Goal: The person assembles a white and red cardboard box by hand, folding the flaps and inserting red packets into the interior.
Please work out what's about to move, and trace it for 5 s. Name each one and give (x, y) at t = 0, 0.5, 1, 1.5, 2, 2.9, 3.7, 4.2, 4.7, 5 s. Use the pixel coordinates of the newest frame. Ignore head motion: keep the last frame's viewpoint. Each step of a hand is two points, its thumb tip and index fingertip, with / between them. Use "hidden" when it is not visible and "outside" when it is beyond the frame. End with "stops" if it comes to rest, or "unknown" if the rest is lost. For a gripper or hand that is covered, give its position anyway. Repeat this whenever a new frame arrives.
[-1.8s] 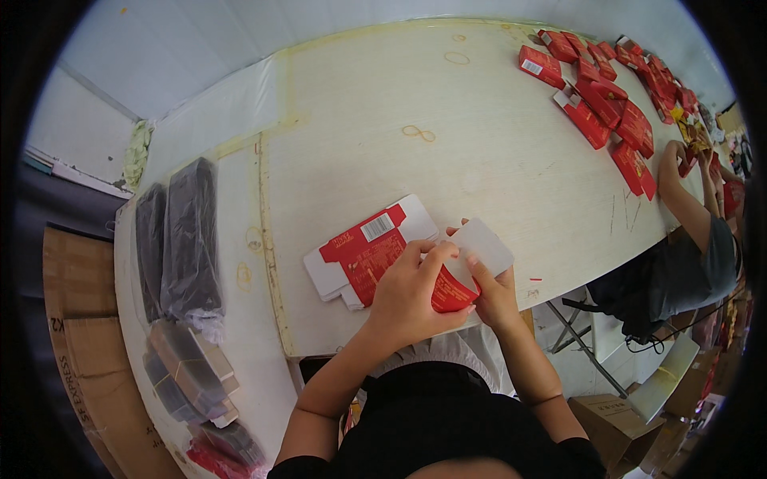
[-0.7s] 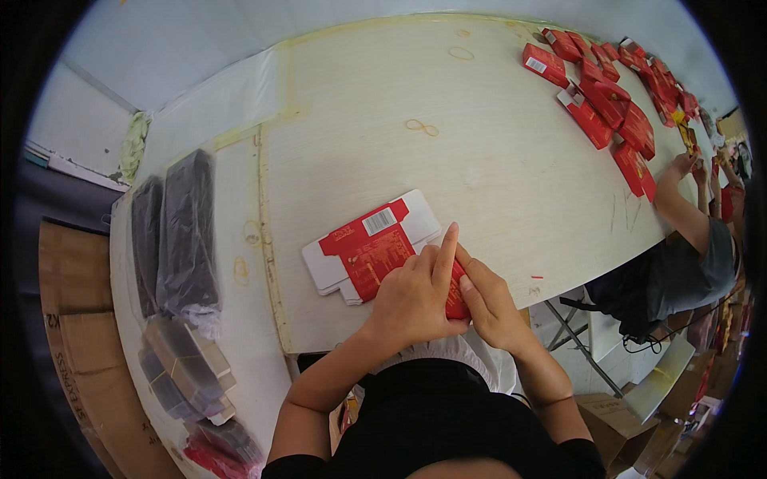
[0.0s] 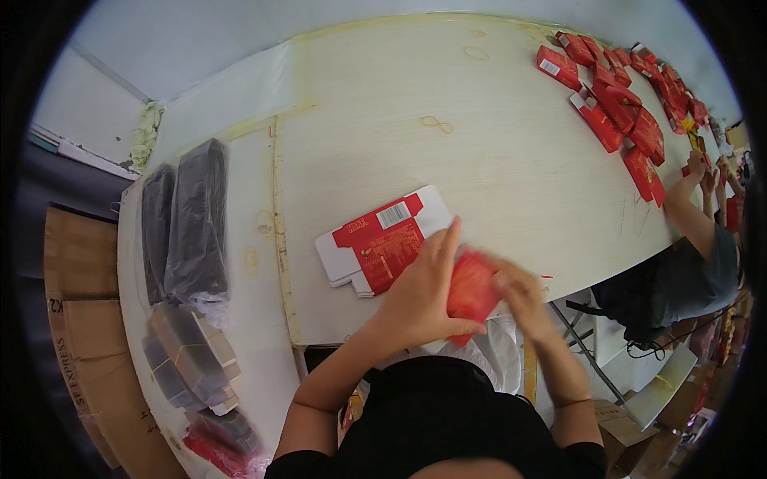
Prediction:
red and white cardboard box: (385, 241) (396, 239) (443, 272) (460, 280) (471, 288) (475, 294) (470, 295) (450, 298) (459, 308) (642, 84)
left hand: (478, 319)/(443, 214) (408, 284)/(388, 202) (444, 315)/(435, 222) (461, 310)/(462, 231) (477, 317)/(475, 250) (475, 315)/(467, 245) (473, 310)/(464, 251) (469, 315)/(452, 243) (474, 325)/(461, 237) (417, 281)/(395, 201)
right hand: (507, 272)/(495, 246) (587, 207)/(574, 191) (487, 263)/(478, 232) (490, 265)/(482, 235) (485, 274)/(477, 241) (477, 297)/(475, 239) (470, 301)/(471, 248) (455, 299)/(451, 256) (460, 279)/(448, 246) (648, 137)/(620, 126)

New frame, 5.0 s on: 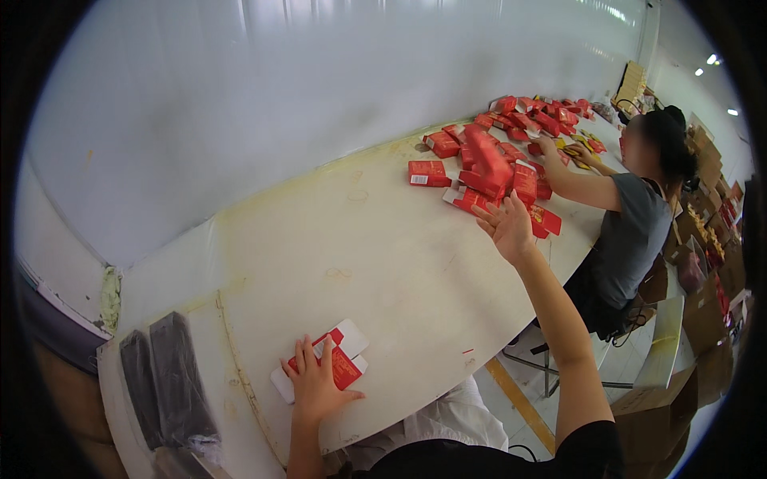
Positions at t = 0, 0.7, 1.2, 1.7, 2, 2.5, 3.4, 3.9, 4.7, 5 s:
red and white cardboard box: (328, 363) (364, 370) (380, 371) (398, 384) (393, 382) (395, 385) hidden hidden hidden hidden
red and white cardboard box: hidden (317, 358) (317, 358) (317, 358) (317, 358) (317, 358) (331, 361) (362, 365) (389, 381) (390, 382)
left hand: (366, 395)/(326, 341) (390, 396)/(345, 335) (405, 397)/(373, 342) (419, 403)/(391, 368) (420, 402)/(381, 357) (419, 405)/(383, 348) (353, 389)/(326, 336) (396, 403)/(367, 342) (427, 404)/(401, 364) (427, 405)/(397, 365)
right hand: (507, 195)/(484, 200) (415, 357)/(399, 325) (409, 357)/(401, 339) (401, 374)/(387, 346) (404, 386)/(387, 351) (404, 388)/(388, 355) (480, 262)/(471, 259) (402, 370)/(394, 345) (421, 364)/(407, 351) (409, 377)/(395, 352)

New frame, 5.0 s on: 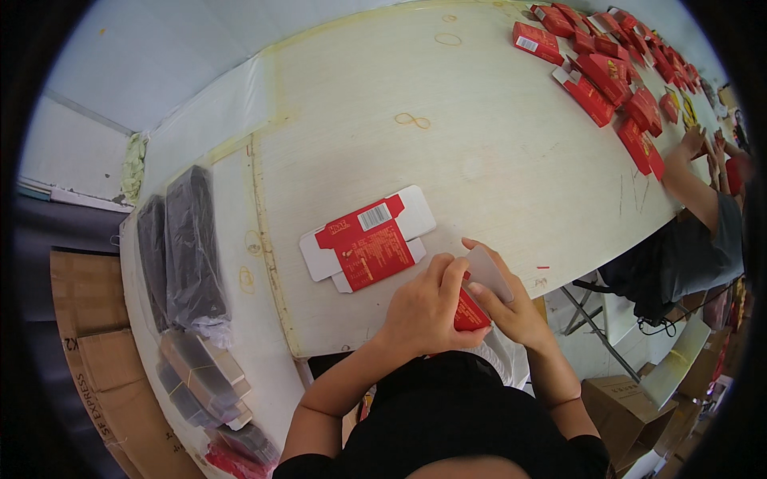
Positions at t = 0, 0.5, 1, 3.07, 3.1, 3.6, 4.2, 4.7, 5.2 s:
red and white cardboard box: (368, 241) (368, 241) (368, 241) (446, 299) (447, 300) (472, 309) (468, 311) stops
left hand: (480, 324)/(464, 263) (478, 336)/(473, 244) (456, 336)/(462, 262) (454, 330)/(438, 255) (455, 331)/(441, 257) (478, 327)/(471, 254) (476, 329)/(480, 269) (467, 316)/(459, 240) (467, 314)/(462, 245)
right hand: (477, 288)/(466, 244) (482, 300)/(476, 245) (491, 303)/(484, 248) (477, 293)/(466, 269) (479, 293)/(469, 270) (489, 283)/(473, 247) (492, 281)/(475, 249) (474, 308)/(471, 252) (472, 296)/(470, 249)

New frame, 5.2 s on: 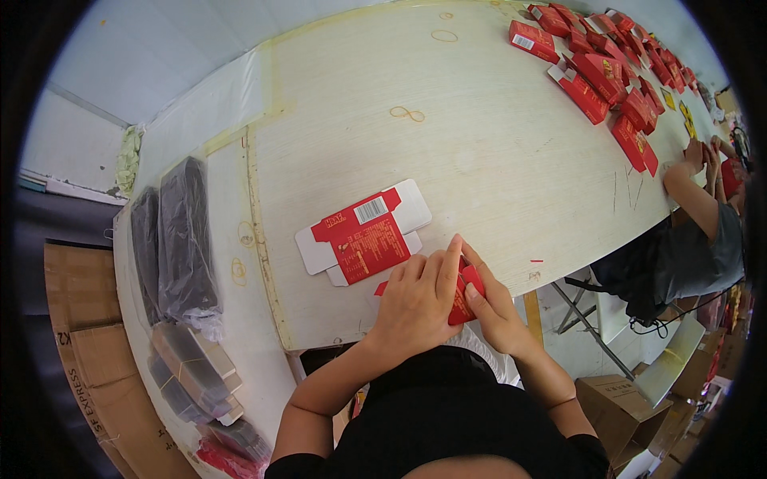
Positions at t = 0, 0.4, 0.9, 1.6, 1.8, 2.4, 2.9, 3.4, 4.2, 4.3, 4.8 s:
red and white cardboard box: (459, 296) (456, 299) (461, 306) (459, 292) (456, 290) (641, 55) hidden hidden hidden hidden hidden
red and white cardboard box: (364, 236) (364, 236) (364, 236) (364, 236) (364, 236) (368, 233) (385, 239) (416, 272) (451, 299) stops
left hand: (460, 307)/(455, 236) (457, 316)/(459, 243) (464, 317)/(463, 251) (462, 302)/(440, 234) (462, 304)/(444, 237) (398, 280)/(367, 201) (410, 278)/(391, 209) (430, 303)/(418, 237) (467, 322)/(462, 261) (466, 319)/(455, 256) (469, 324)/(449, 247)
right hand: (465, 288)/(464, 241) (467, 294)/(466, 246) (468, 303)/(468, 258) (452, 307)/(452, 262) (450, 305)/(448, 264) (653, 140)/(629, 121) (472, 238)/(468, 214) (459, 263)/(461, 234) (464, 293)/(468, 240) (453, 306)/(459, 244) (470, 290)/(462, 245)

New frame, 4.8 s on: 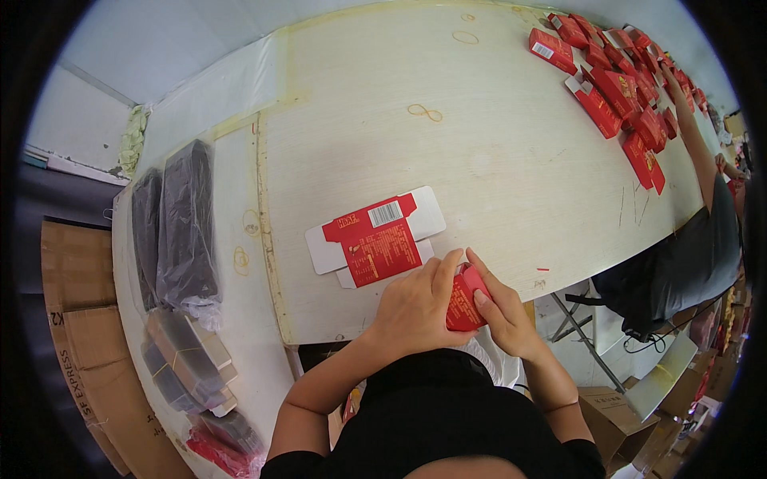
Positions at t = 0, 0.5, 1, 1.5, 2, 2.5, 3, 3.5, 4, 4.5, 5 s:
red and white cardboard box: (461, 299) (457, 291) (455, 279) (642, 104) hidden hidden hidden hidden hidden hidden hidden
red and white cardboard box: (376, 239) (376, 239) (376, 239) (373, 241) (374, 250) (406, 250) (434, 269) (446, 272) (441, 266) (442, 272) (449, 280)
left hand: (472, 328)/(459, 250) (470, 314)/(451, 242) (474, 300)/(441, 223) (404, 282)/(381, 201) (403, 282)/(384, 194) (419, 286)/(394, 208) (445, 306)/(425, 221) (451, 297)/(448, 233) (453, 294)/(436, 217) (457, 298)/(435, 221) (460, 302)/(445, 216)
right hand: (477, 294)/(471, 249) (466, 301)/(470, 252) (475, 289)/(466, 262) (664, 164)/(648, 143) (426, 231)/(434, 200) (447, 225)/(449, 216) (452, 243)/(451, 219) (458, 253)/(451, 220) (456, 266)/(446, 221) (454, 261)/(447, 222) (455, 267)/(451, 229)

